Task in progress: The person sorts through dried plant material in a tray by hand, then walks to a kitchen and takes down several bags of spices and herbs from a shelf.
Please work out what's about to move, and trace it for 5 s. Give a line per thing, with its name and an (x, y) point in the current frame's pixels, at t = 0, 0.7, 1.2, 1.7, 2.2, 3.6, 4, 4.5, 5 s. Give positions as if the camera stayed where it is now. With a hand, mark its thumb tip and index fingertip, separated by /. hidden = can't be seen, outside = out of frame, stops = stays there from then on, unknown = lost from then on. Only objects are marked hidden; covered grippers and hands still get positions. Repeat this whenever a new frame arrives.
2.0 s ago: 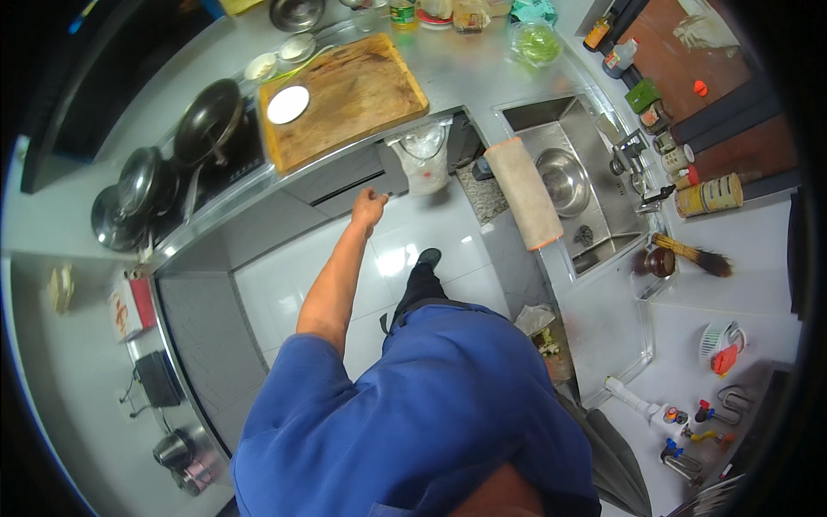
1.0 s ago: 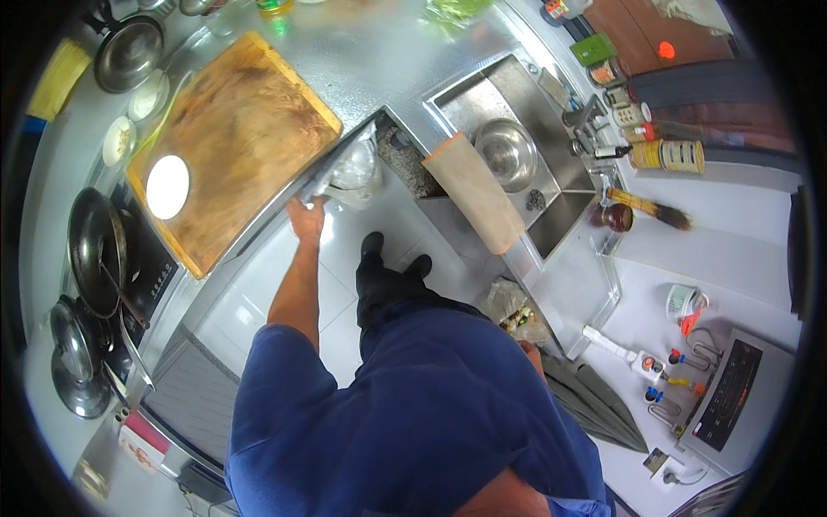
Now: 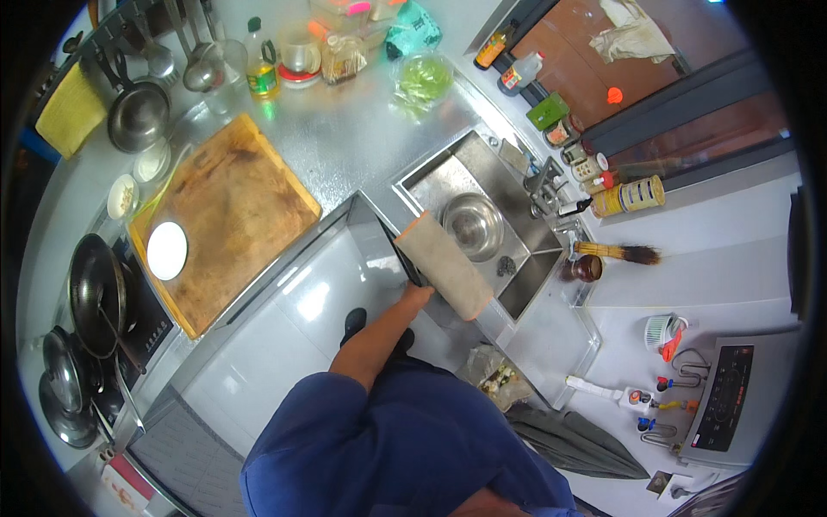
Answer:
left hand: (433, 286)/(412, 278) (369, 292)/(372, 297) (298, 414)/(301, 412) (279, 416)/(281, 414) (250, 434)/(252, 432) (246, 432)/(247, 429) unknown
right hand: (485, 400)/(483, 403) (428, 299)/(429, 302) (404, 298)/(406, 299) (325, 283)/(328, 277) unknown

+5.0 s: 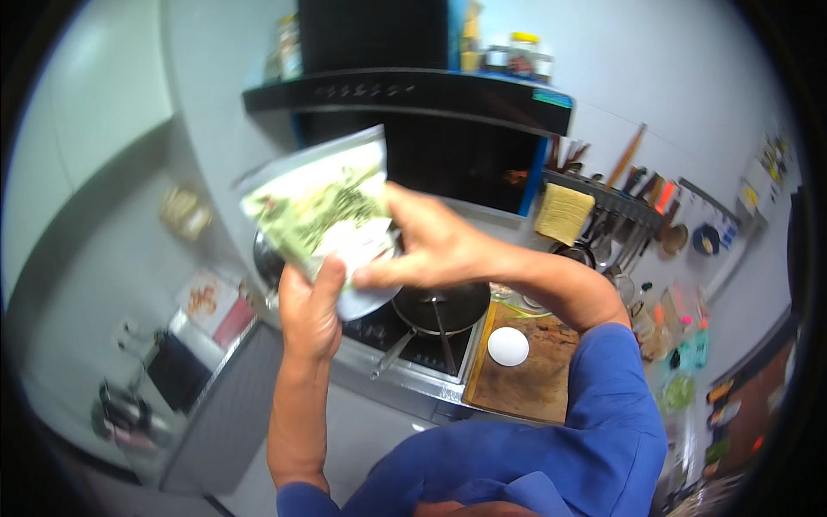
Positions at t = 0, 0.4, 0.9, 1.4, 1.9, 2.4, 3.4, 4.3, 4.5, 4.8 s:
white and green fennel pouch: (329, 220) (387, 140) (565, 7) (525, 5) (508, 16) (497, 33) hidden hidden hidden hidden
yellow peppercorn pouch: (470, 39) (470, 39) (470, 39) (470, 39) (470, 39) (470, 39) (473, 33) (261, 270) (257, 271) (251, 277)
left hand: (331, 255)/(330, 222) (328, 265)/(336, 237) (301, 382)/(306, 382) (328, 416)/(330, 416) (292, 392)/(296, 395) (287, 374)/(289, 381) (307, 325)/(309, 319) (237, 277)/(256, 255) (231, 279)/(250, 255) (218, 284)/(238, 259)
right hand: (360, 274)/(349, 209) (407, 197)/(414, 132) (554, 20)/(567, 13) (531, 15)/(536, 6) (507, 25)/(529, 25) (505, 34)/(512, 26) (497, 55)/(501, 55) (315, 269)/(320, 250) (308, 276)/(316, 258) (304, 287)/(309, 274)

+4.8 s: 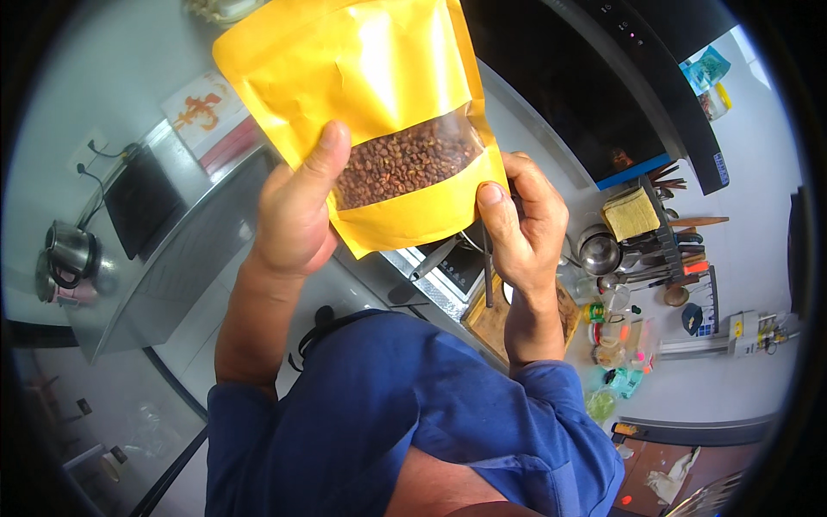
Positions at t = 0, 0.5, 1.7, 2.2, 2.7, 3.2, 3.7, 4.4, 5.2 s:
yellow peppercorn pouch: (368, 119) (344, 132) (421, 87) (767, 125) (704, 62) hidden hidden hidden hidden
left hand: (329, 117)/(364, 83) (263, 130)/(316, 86) (435, 158)/(435, 112) (533, 221)/(536, 186) (476, 170)/(480, 156) (467, 187)/(475, 184) (408, 232)/(420, 236) (383, 213)/(390, 214) (343, 185)/(349, 189)
right hand: (479, 187)/(482, 166) (475, 188)/(468, 177) (428, 189)/(494, 123) (737, 117)/(740, 125) (687, 67)/(687, 68) (721, 105)/(726, 99) (728, 103)/(733, 101) outside unknown

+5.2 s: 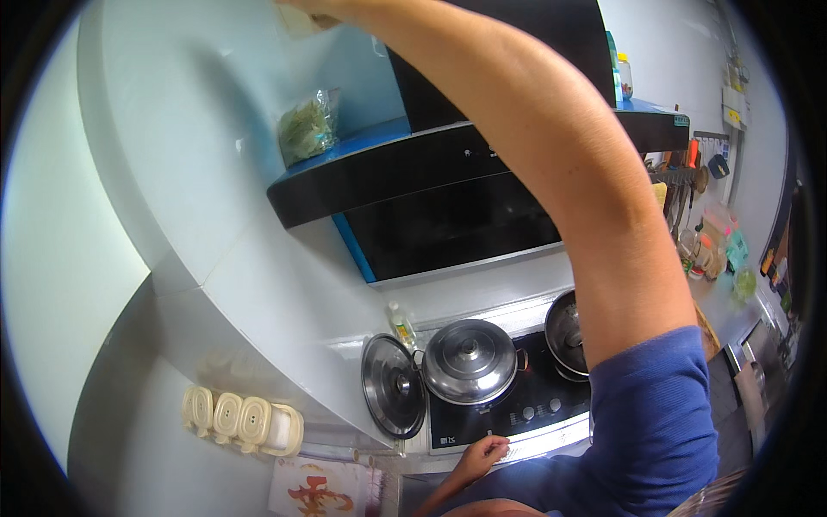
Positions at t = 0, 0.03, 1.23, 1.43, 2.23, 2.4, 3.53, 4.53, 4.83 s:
powder jar with gold lid: (305, 16) (305, 25) (343, 88) (343, 88) (343, 88) (343, 88) (343, 88) (343, 88) hidden
clear bag of bay leaves: (308, 129) (308, 129) (305, 130) (300, 128) (295, 99) (309, 125) (284, 86) (361, 399) (408, 411)
small clear bags of brown spices: hidden hidden hidden hidden hidden hidden hidden (399, 349) (454, 347)
left hand: (504, 447)/(506, 442) (503, 447)/(506, 442) (487, 447)/(488, 443) (489, 446)/(490, 443) (487, 442)/(489, 440) (490, 441)/(492, 440) (473, 429)/(471, 421) (373, 416)/(386, 348) (412, 430)/(426, 355)
right hand: outside (296, 1)/outside (307, 127)/(317, 122) (295, 125)/(305, 116) (292, 87)/(302, 88) (296, 124)/(310, 117) (303, 88)/(312, 69) (443, 407)/(446, 394) (484, 399)/(492, 327)

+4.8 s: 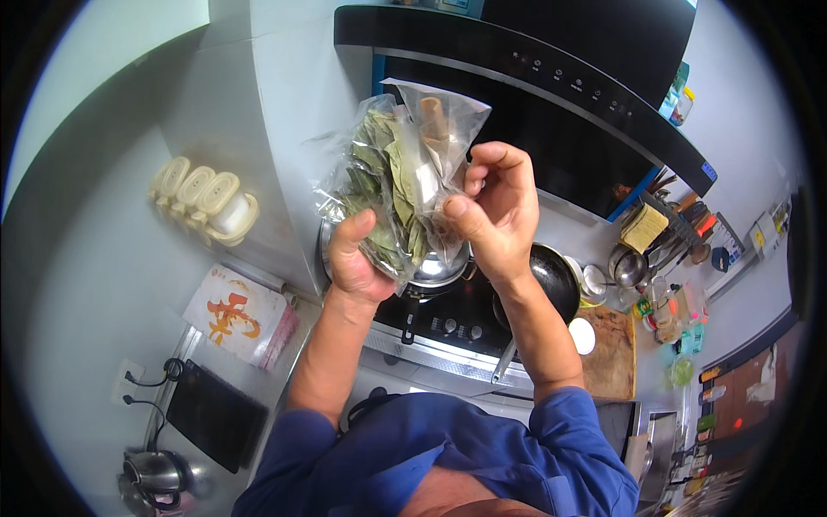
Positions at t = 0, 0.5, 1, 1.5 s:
clear bag of bay leaves: (372, 187) (383, 208) (395, 204) (416, 215)
small clear bags of brown spices: (437, 155) (444, 188) (468, 194) (503, 197)
left hand: (365, 211)/(405, 168) (417, 245)/(437, 198) (404, 245)/(436, 200) (433, 275)/(448, 211)
right hand: (441, 205)/(475, 156) (458, 202)/(474, 163) (495, 221)/(507, 160) (505, 219)/(502, 182)

